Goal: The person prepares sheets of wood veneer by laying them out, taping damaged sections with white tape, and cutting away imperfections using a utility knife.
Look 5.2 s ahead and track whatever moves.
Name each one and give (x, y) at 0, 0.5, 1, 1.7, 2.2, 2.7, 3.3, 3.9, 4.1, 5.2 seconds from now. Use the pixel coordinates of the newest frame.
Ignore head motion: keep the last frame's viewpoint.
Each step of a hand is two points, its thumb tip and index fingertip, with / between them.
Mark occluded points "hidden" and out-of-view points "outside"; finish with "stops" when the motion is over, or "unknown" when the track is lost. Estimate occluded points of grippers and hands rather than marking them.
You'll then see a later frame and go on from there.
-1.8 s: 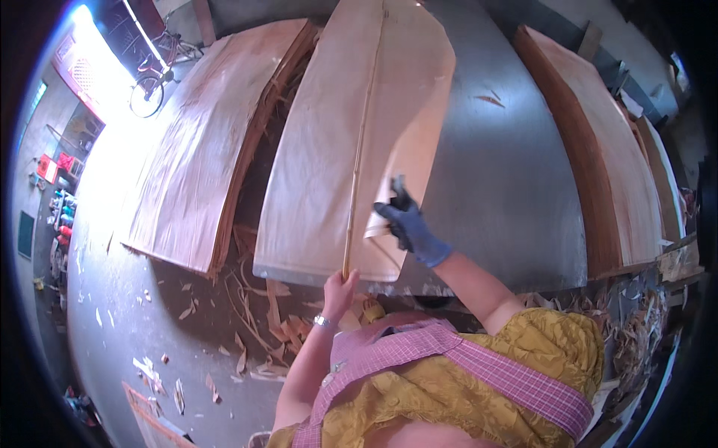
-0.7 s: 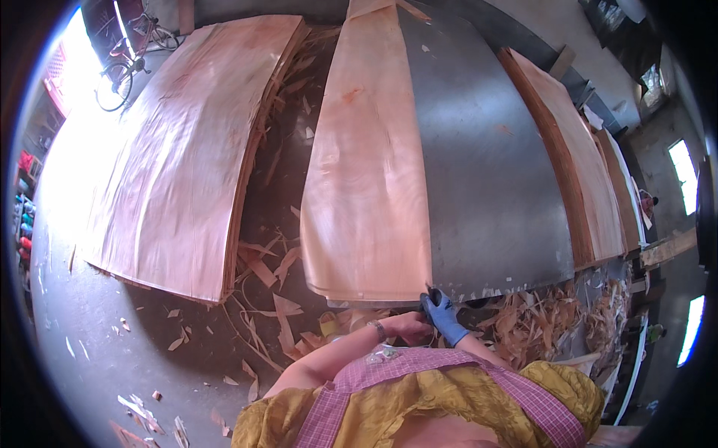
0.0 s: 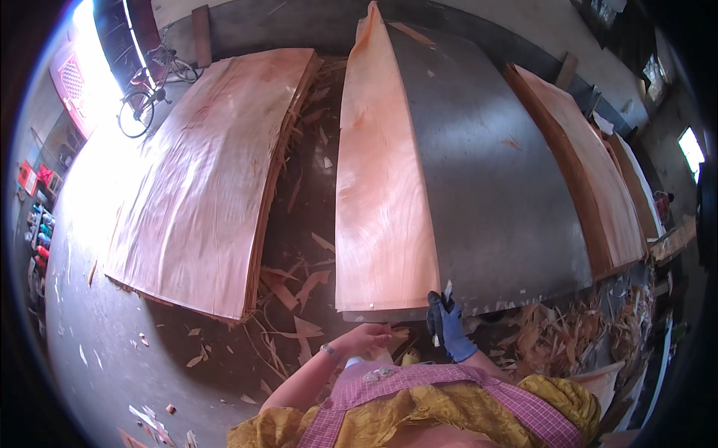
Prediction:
large veneer sheet with a hole: (384, 185) (462, 197) (501, 197) (519, 178) (579, 234) (532, 179) (519, 193) (532, 193) (532, 209) (556, 206)
utility knife: (447, 296) (560, 285) (586, 290) (584, 268) (592, 266) (587, 283) (560, 304) (579, 286) (553, 267) (575, 361)
left hand: (390, 339)/(393, 339) (386, 335)/(413, 329) (374, 318)/(378, 320) (451, 274)/(452, 279) (489, 268)/(489, 272) (496, 273)/(499, 276) (496, 280)/(496, 281) (501, 282)/(500, 285) (508, 281)/(505, 284) (567, 276)/(566, 266)
right hand: (434, 296)/(438, 311) (552, 285)/(554, 291) (579, 291)/(578, 298) (579, 265)/(577, 270) (589, 268)/(589, 270) (587, 279)/(586, 283) (560, 302)/(559, 306) (580, 288)/(576, 286) (555, 268)/(548, 272) (575, 360)/(573, 360)

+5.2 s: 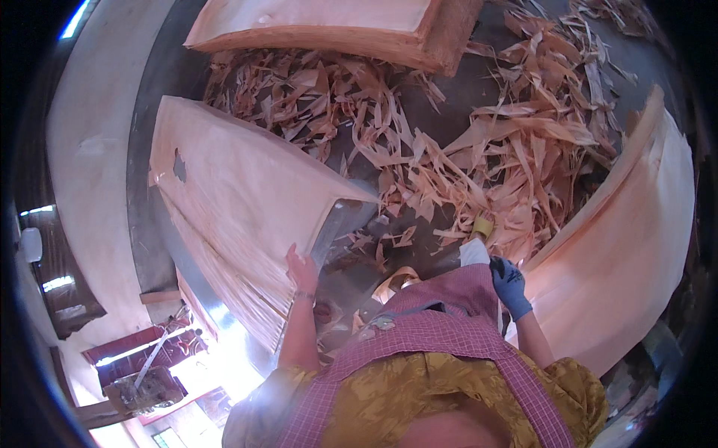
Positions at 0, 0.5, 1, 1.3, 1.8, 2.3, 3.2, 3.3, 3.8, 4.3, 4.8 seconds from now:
large veneer sheet with a hole: (241, 202) (196, 173) stops
utility knife: (498, 265) (560, 231) (599, 273) (607, 285) (603, 322) (656, 142) (149, 60) (147, 87) (144, 148) (164, 151) (173, 154)
smaller veneer sheet: (623, 246) (623, 246) (634, 244) (658, 238) (670, 242) (548, 12) (145, 123) (147, 133) (165, 161) (191, 152) (180, 160)
left hand: (306, 259)/(295, 249) (302, 216)/(295, 203) (448, 99)/(450, 87) (603, 180)/(592, 185) (675, 187)/(672, 188) outside (118, 214)/(121, 217) (120, 229)/(123, 232) (176, 203)/(179, 204) (200, 149)/(203, 148) (188, 141)/(191, 139)
right hand: (495, 268)/(497, 262) (546, 235)/(555, 234) (599, 270)/(610, 279) (607, 283)/(612, 283) (603, 315)/(609, 317) (644, 130)/(669, 124) (150, 65)/(153, 61) (149, 89)/(150, 85) (145, 145)/(144, 145) (164, 150)/(163, 151) (172, 153)/(170, 160)

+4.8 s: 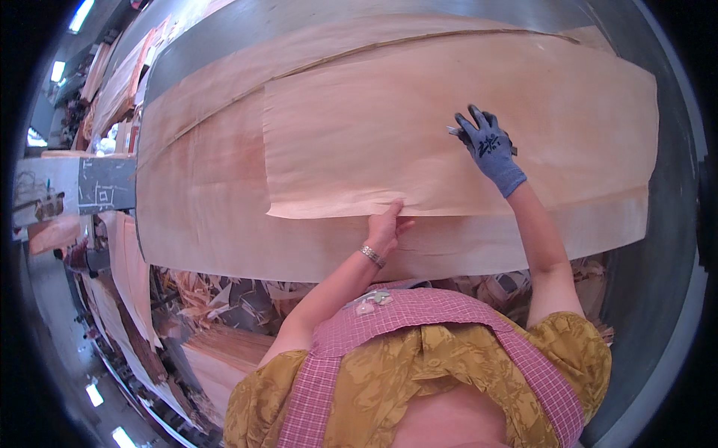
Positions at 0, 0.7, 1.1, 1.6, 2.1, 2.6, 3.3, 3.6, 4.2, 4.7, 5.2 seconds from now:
utility knife: (460, 133) (475, 144) (364, 138) (338, 148) (294, 155) (294, 164) (366, 206) (437, 188) (313, 125) (299, 124) (443, 120)
smaller veneer sheet: (438, 129) (413, 133) (405, 131) (392, 142) stops
left hand: (395, 198)/(397, 204) (326, 214)/(331, 223) (317, 160)/(293, 143) (277, 176)/(264, 170) (275, 168)/(266, 158) (276, 160)/(271, 146) (311, 156)/(300, 141) (308, 158)/(297, 142) (316, 156)/(302, 141) (304, 146)/(282, 118) (353, 134)/(350, 105)
right hand: (468, 134)/(464, 114) (475, 146)/(479, 127) (366, 145)/(370, 139) (330, 165)/(341, 138) (298, 165)/(307, 154) (305, 176)/(307, 165) (382, 212)/(382, 205) (449, 186)/(449, 182) (324, 124)/(324, 120) (309, 122)/(309, 118) (453, 126)/(456, 122)

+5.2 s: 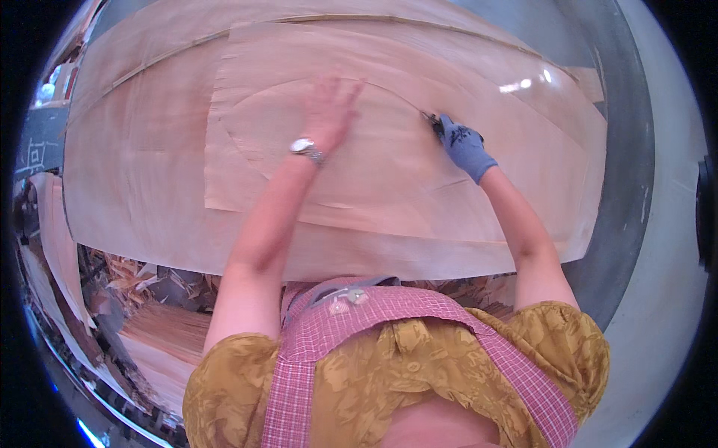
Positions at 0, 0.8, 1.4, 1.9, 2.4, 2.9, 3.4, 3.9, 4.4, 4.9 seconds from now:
utility knife: (433, 121) (503, 185) (437, 367) (369, 353) (338, 317) (177, 260) (52, 167) hidden hidden hidden
smaller veneer sheet: (393, 134) (427, 148) (410, 232) (268, 209) (232, 224) (299, 204) (314, 225) (327, 245) (339, 261) (339, 261)
left hand: (332, 116)/(339, 81) (356, 128)/(341, 85) (346, 117)/(342, 102) (169, 165)/(164, 154) (185, 307)/(188, 301) (69, 274)/(71, 263) unknown
right hand: (443, 131)/(446, 127) (503, 189)/(509, 180) (436, 364)/(444, 355) (368, 357)/(368, 352) (334, 317)/(337, 311) (342, 289)/(360, 287) (52, 170)/(54, 168) unknown

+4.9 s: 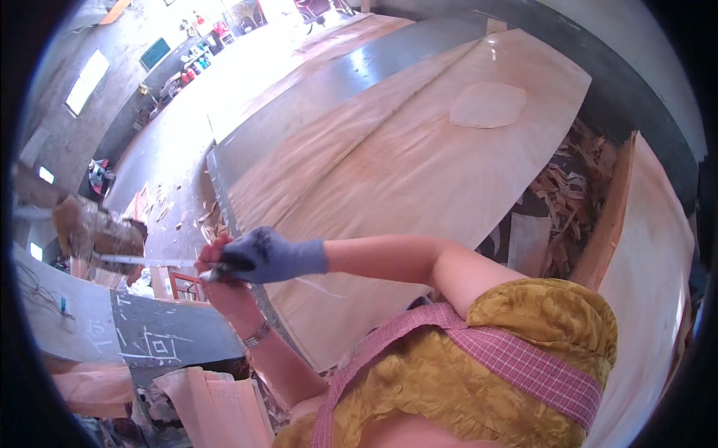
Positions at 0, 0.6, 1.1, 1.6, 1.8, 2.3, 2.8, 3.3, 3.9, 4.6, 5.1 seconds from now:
utility knife: (219, 270) (429, 140) (476, 142) (474, 140) (479, 92) (478, 97) (499, 88) (513, 85) (534, 91) (526, 97) (533, 123)
white tape strip: (297, 280) (430, 210) (461, 143) (465, 138) (478, 105) (490, 117) (499, 107) (506, 91) (523, 92) (518, 102) (526, 117)
left hand: (195, 276)/(205, 249) (392, 149)/(399, 163) (441, 123)/(434, 126) (457, 147)/(449, 133) (453, 135)/(447, 123) (468, 104)/(465, 94) (493, 94)/(494, 88) (495, 95)/(494, 87) (515, 96)/(516, 85) (512, 89)/(507, 79) (525, 118)/(523, 107)
right hand: (227, 278)/(231, 265) (415, 160)/(410, 145) (473, 146)/(471, 150) (479, 141)/(481, 141) (477, 98)/(476, 101) (479, 99)/(481, 104) (498, 93)/(500, 97) (512, 91)/(515, 95) (529, 95)/(530, 101) (524, 102)/(524, 105) (532, 125)/(536, 128)

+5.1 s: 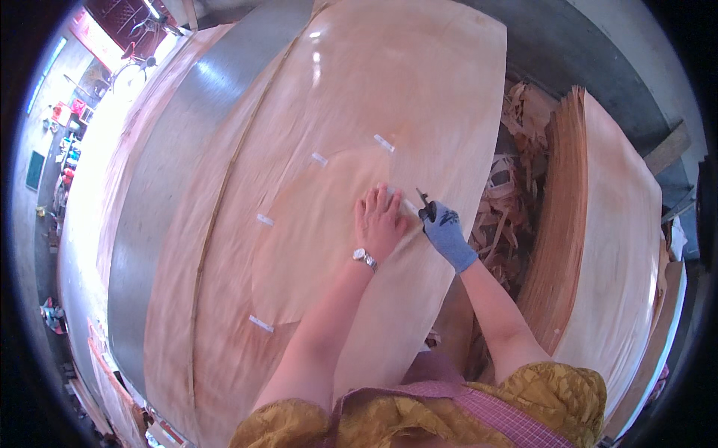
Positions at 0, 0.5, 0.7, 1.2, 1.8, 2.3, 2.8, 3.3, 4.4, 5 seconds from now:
utility knife: (425, 203) (403, 233) (412, 223) (369, 250) (419, 390) outside outside hidden hidden outside
white tape strip: (407, 205) (393, 253) hidden hidden hidden hidden hidden hidden hidden hidden
left hand: (403, 218)/(398, 192) (390, 267)/(387, 247) (391, 266)/(388, 246) (357, 309)/(343, 288) (263, 429)/(238, 425) outside outside unknown
right hand: (423, 211)/(431, 212) (397, 248)/(400, 249) (414, 233)/(421, 233) (367, 265)/(383, 246) (407, 389)/(410, 389) outside outside unknown

